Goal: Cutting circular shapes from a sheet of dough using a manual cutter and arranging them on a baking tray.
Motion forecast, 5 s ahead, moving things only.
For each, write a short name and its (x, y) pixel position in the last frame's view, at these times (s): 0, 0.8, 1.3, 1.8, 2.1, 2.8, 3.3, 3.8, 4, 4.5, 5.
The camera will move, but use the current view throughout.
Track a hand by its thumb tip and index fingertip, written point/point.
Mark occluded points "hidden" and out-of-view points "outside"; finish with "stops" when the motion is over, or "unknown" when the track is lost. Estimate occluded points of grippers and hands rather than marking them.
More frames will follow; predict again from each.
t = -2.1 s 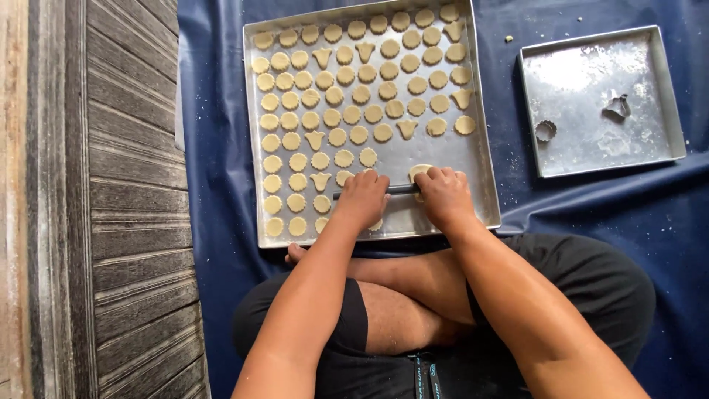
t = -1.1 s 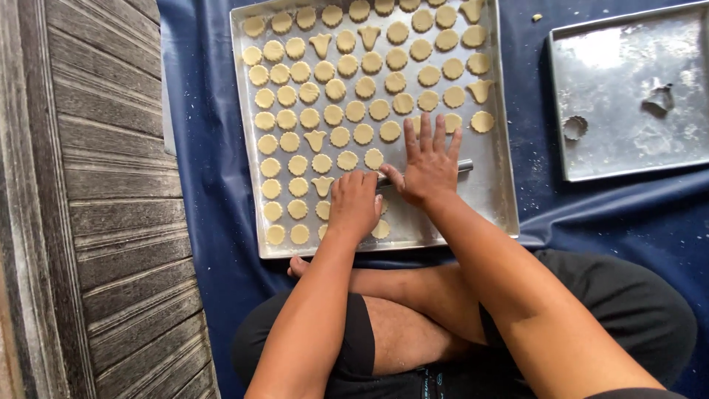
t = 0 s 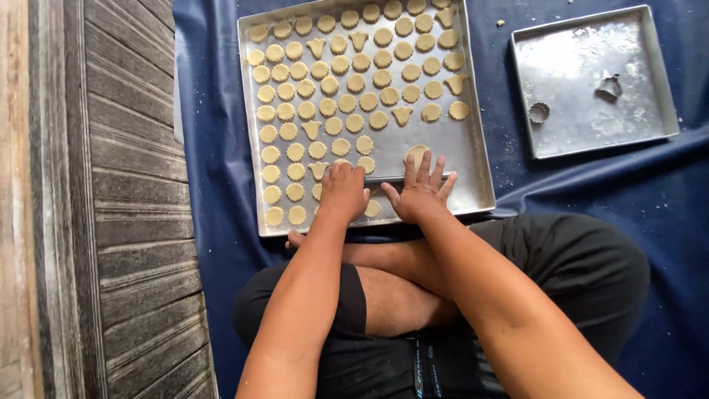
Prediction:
gray pipe rolling pin: (392, 180) (389, 163) (385, 153) (396, 181) (391, 186) (344, 153) (345, 162) (378, 167) (395, 172) (399, 172) (398, 153)
left hand: (366, 191)/(359, 174) (370, 183)/(362, 163) (366, 177)/(360, 153) (370, 190)/(369, 175) (371, 181)/(371, 181) (315, 169)/(313, 165) (324, 174)/(318, 170) (353, 176)/(348, 171) (376, 181)/(372, 175) (383, 176)/(380, 173) (374, 176)/(371, 159)
right hand: (385, 184)/(413, 158) (383, 148)/(409, 118) (380, 125)/(408, 93) (405, 178)/(428, 149) (427, 155)/(423, 142) (424, 159)/(424, 158) (433, 169)/(440, 157) (444, 161)/(447, 158) (433, 148)/(439, 139) (389, 173)/(414, 146) (387, 132)/(413, 103)

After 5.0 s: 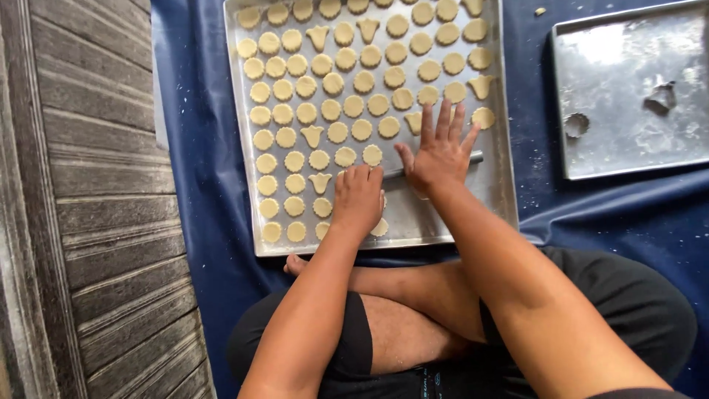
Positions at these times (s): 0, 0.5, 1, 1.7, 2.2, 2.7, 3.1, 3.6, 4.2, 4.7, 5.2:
gray pipe rolling pin: (410, 170) (408, 189) (406, 221) (383, 205) (353, 178) (341, 187) (391, 197) (410, 201) (410, 191) (408, 173) (404, 192)
flattened piece of dough: (431, 201) (431, 201) (431, 201) (436, 195) (433, 190) (453, 204) (434, 184) (434, 184) (434, 184) hidden hidden
left hand: (381, 195)/(377, 175) (381, 206)/(377, 192) (382, 222)/(380, 212) (355, 215)/(342, 209) (308, 209)/(294, 204) (306, 201)/(293, 201) (377, 205)/(357, 197) (386, 201)/(378, 198) (385, 206)/(377, 193) (377, 197)/(371, 177) (378, 204)/(369, 184)
right hand: (397, 145)/(430, 108) (408, 181)/(442, 151) (445, 230)/(455, 206) (453, 194)/(449, 183) (451, 185)/(456, 180) (456, 184)/(445, 183) (447, 158)/(448, 144) (401, 196)/(428, 161) (408, 186)/(437, 154) (395, 141)/(433, 101) (405, 175)/(441, 140)

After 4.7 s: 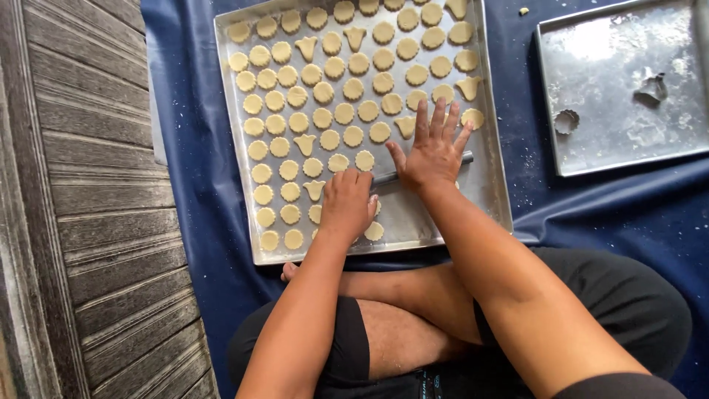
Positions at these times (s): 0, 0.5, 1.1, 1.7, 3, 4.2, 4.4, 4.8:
gray pipe rolling pin: (403, 174) (400, 192) (408, 206) (396, 222) (364, 208) (407, 170) (402, 156) (410, 189)
flattened piece of dough: hidden hidden (429, 175) (436, 193) (428, 191) (424, 196) stops
left hand: (374, 198)/(368, 179) (375, 205)/(365, 186) (387, 221)/(385, 202) (366, 228)/(363, 215) (324, 223)/(318, 213) (371, 194)/(363, 170) (362, 188)/(354, 156) (340, 194)/(345, 173)
right hand: (389, 143)/(425, 103) (401, 176)/(434, 141) (436, 171)/(437, 155) (439, 172)/(440, 170) (444, 200)/(435, 200) (384, 153)/(414, 109) (383, 124)/(412, 77) (397, 184)/(425, 147)

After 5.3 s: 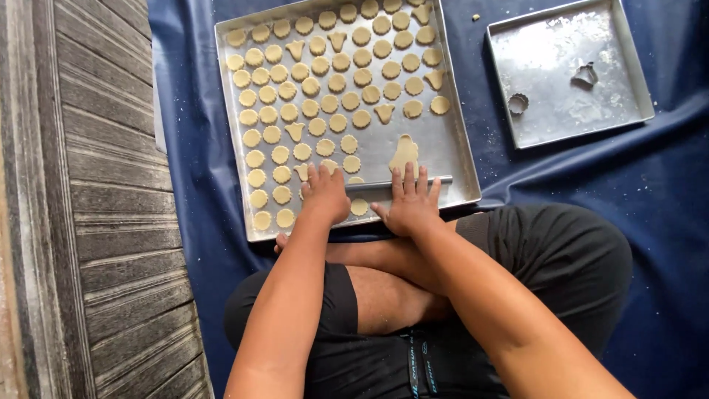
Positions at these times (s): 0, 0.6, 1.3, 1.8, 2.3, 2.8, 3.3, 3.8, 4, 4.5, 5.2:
gray pipe rolling pin: (387, 184) (380, 149) (378, 159) (278, 148) (313, 121) (357, 159) (382, 181) (376, 174) (376, 173) (379, 166) (379, 148)
flattened piece of dough: (404, 157) (404, 157) (404, 157) (403, 175) (404, 176) (382, 165) stops
left hand: (342, 197)/(335, 174) (344, 178)/(337, 155) (348, 168)/(349, 170) (289, 191)/(285, 186) (310, 168)/(308, 161) (335, 193)/(331, 188) (358, 192)/(358, 179) (349, 188)/(346, 174) (346, 188)/(343, 178) (337, 181)/(333, 174) (473, 349)/(472, 362)
right hand: (373, 205)/(398, 172) (359, 129)/(382, 92) (426, 129)/(425, 124) (407, 154)/(410, 155) (412, 161)/(412, 160) (421, 158)/(428, 152) (404, 180)/(403, 170) (415, 171)/(415, 163) (414, 168)/(412, 160) (377, 191)/(387, 152) (349, 140)/(367, 106)

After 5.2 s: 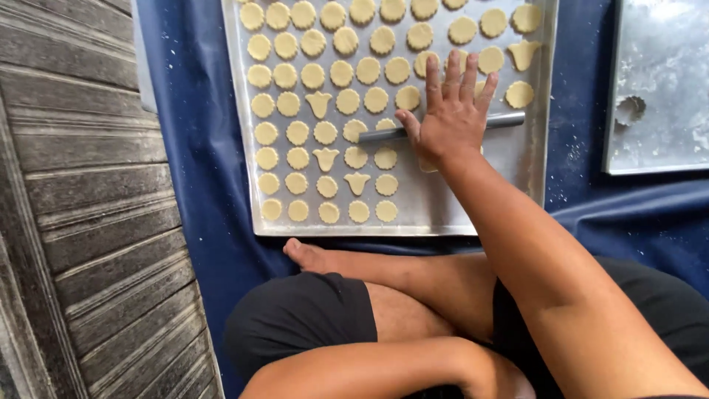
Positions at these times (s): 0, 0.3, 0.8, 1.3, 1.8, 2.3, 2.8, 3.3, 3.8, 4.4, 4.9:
gray pipe rolling pin: (441, 129) (440, 143) (440, 164) (441, 126) (434, 159) (445, 170) (448, 131) (434, 118) (427, 138) (344, 149) (344, 149)
left hand: outside outside (515, 397)/outside (509, 390)/(503, 394) (484, 374)/(483, 394) (480, 373)/(486, 388) (454, 344)/(465, 355) (489, 344)/(498, 348) outside outside (516, 390)/outside
right hand: (400, 112)/(435, 60) (403, 142)/(442, 95) (400, 199)/(441, 157) (401, 105)/(445, 61) (397, 190)/(439, 154) (403, 202)/(442, 164) (392, 115)/(432, 66) (383, 82)/(409, 40) (423, 155)/(431, 147) (381, 194)/(389, 175) (411, 235)/(418, 204)

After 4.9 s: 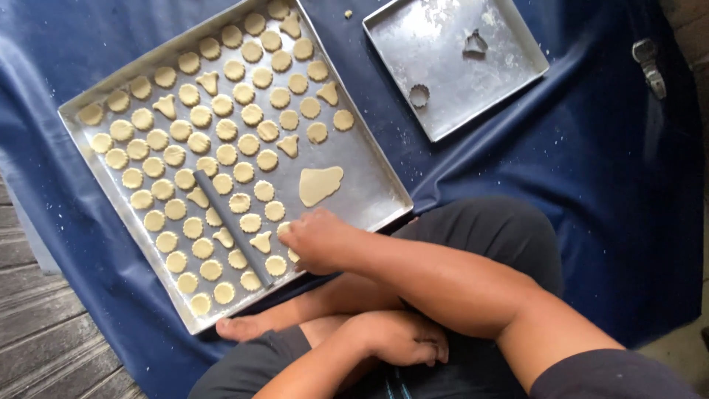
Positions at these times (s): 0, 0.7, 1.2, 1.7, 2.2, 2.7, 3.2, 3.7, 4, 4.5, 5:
round fluted metal cookie cutter: (419, 95) (416, 97) (413, 99) (393, 85) (324, 184) (322, 185) (323, 183) (322, 181) (321, 180) (316, 182) (304, 193)
left hand: (432, 350)/(439, 365) (433, 360)/(439, 369) (430, 359)/(430, 364) (431, 362)/(432, 367) (429, 365)/(434, 368) stops
right hand: (301, 268)/(294, 241) (344, 109)/(346, 100) (424, 110)/(421, 88) (386, 102)/(392, 77) (328, 194)/(308, 176) (339, 190)/(311, 173) (327, 200)/(308, 178) (327, 198)/(308, 179) (327, 198)/(307, 176) (317, 201)/(298, 177) (305, 204)/(288, 187)

